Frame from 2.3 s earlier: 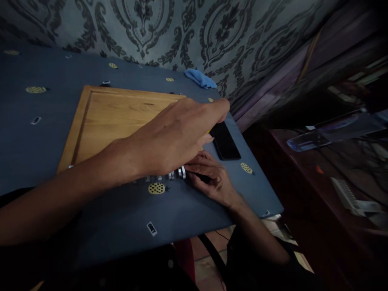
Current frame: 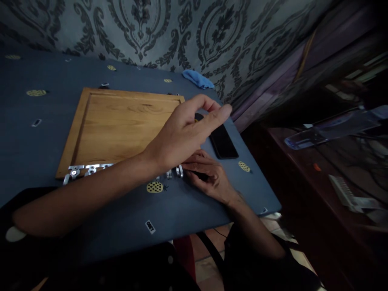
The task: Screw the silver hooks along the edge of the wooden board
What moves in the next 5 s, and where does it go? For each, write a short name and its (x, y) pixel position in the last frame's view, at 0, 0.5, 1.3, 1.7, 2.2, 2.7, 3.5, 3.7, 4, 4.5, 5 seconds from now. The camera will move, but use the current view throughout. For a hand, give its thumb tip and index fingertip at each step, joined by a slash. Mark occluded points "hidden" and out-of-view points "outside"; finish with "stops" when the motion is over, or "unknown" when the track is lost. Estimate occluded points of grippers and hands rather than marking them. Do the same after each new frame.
yellow and black screwdriver: (198, 119) (203, 118) (194, 135) (193, 142) (192, 138) (195, 132) (201, 122) (200, 118) (200, 126) (205, 130) (218, 122)
left hand: (231, 102)/(221, 121) (237, 99)/(222, 116) (211, 118)/(204, 117) (216, 128)/(217, 120) (214, 129)/(209, 122) (199, 130)/(202, 125) (192, 120)/(223, 104) (193, 117)/(228, 94) (201, 121)/(228, 98) (206, 127)/(230, 110) (252, 111)/(238, 127)

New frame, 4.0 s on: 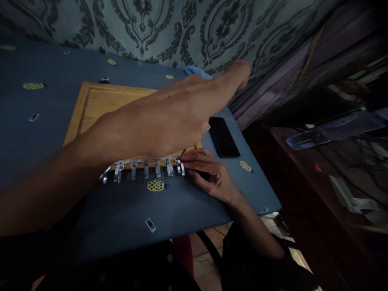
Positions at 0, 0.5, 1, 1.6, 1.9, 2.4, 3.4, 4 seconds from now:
yellow and black screwdriver: (205, 124) (210, 128) (224, 120) (222, 118) (221, 117) (217, 118) (222, 119) (220, 115)
left hand: (207, 118)/(235, 95) (211, 125)/(237, 108) (261, 108)/(245, 125) (253, 99)/(234, 122) (262, 99)/(240, 126) (254, 99)/(237, 116) (253, 108)/(243, 126) (254, 96)/(233, 123)

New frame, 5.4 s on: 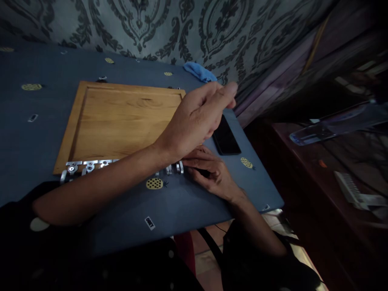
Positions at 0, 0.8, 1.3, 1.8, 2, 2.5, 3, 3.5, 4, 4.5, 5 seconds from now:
left hand: (237, 81)/(232, 110) (228, 91)/(232, 107) (249, 92)/(234, 114) (251, 96)/(226, 119) (239, 88)/(229, 110) (251, 93)/(238, 118) (269, 95)/(249, 130) (253, 74)/(231, 119) (235, 79)/(227, 108) (272, 82)/(247, 128) (241, 57)/(229, 103)

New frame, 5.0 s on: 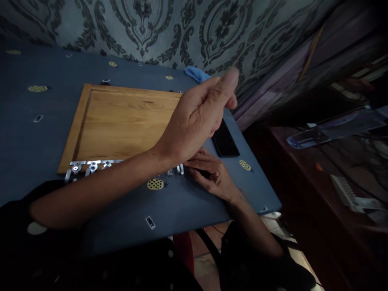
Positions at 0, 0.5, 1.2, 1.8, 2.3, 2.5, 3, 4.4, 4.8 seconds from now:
left hand: (239, 68)/(227, 109) (244, 74)/(227, 118) (238, 103)/(233, 119) (251, 96)/(235, 126) (254, 89)/(234, 124) (246, 90)/(234, 122) (236, 49)/(222, 103) (287, 76)/(239, 139) (258, 90)/(236, 127)

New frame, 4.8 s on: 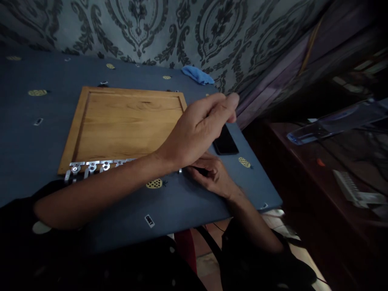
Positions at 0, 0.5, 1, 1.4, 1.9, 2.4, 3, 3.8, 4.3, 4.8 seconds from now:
left hand: (248, 85)/(229, 124) (231, 96)/(223, 125) (235, 49)/(214, 106) (228, 78)/(215, 116) (242, 87)/(221, 124) (247, 99)/(227, 134) (250, 104)/(229, 136) (221, 84)/(216, 109) (224, 96)/(217, 119) (228, 104)/(224, 125)

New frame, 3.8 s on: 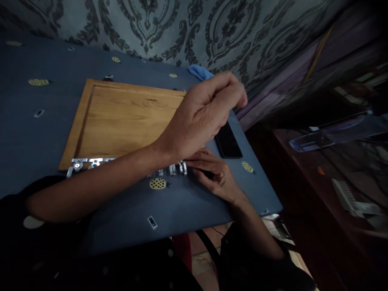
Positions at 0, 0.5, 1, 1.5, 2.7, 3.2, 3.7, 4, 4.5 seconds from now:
yellow and black screwdriver: hidden hidden hidden hidden hidden hidden (229, 123) (225, 115) (235, 121)
left hand: (244, 86)/(237, 112) (244, 99)/(234, 123) (247, 108)/(242, 129) (232, 104)/(234, 118) (264, 86)/(234, 123) (261, 102)/(235, 133) (271, 113)/(240, 144) (256, 106)/(236, 133) (257, 118)/(244, 134)

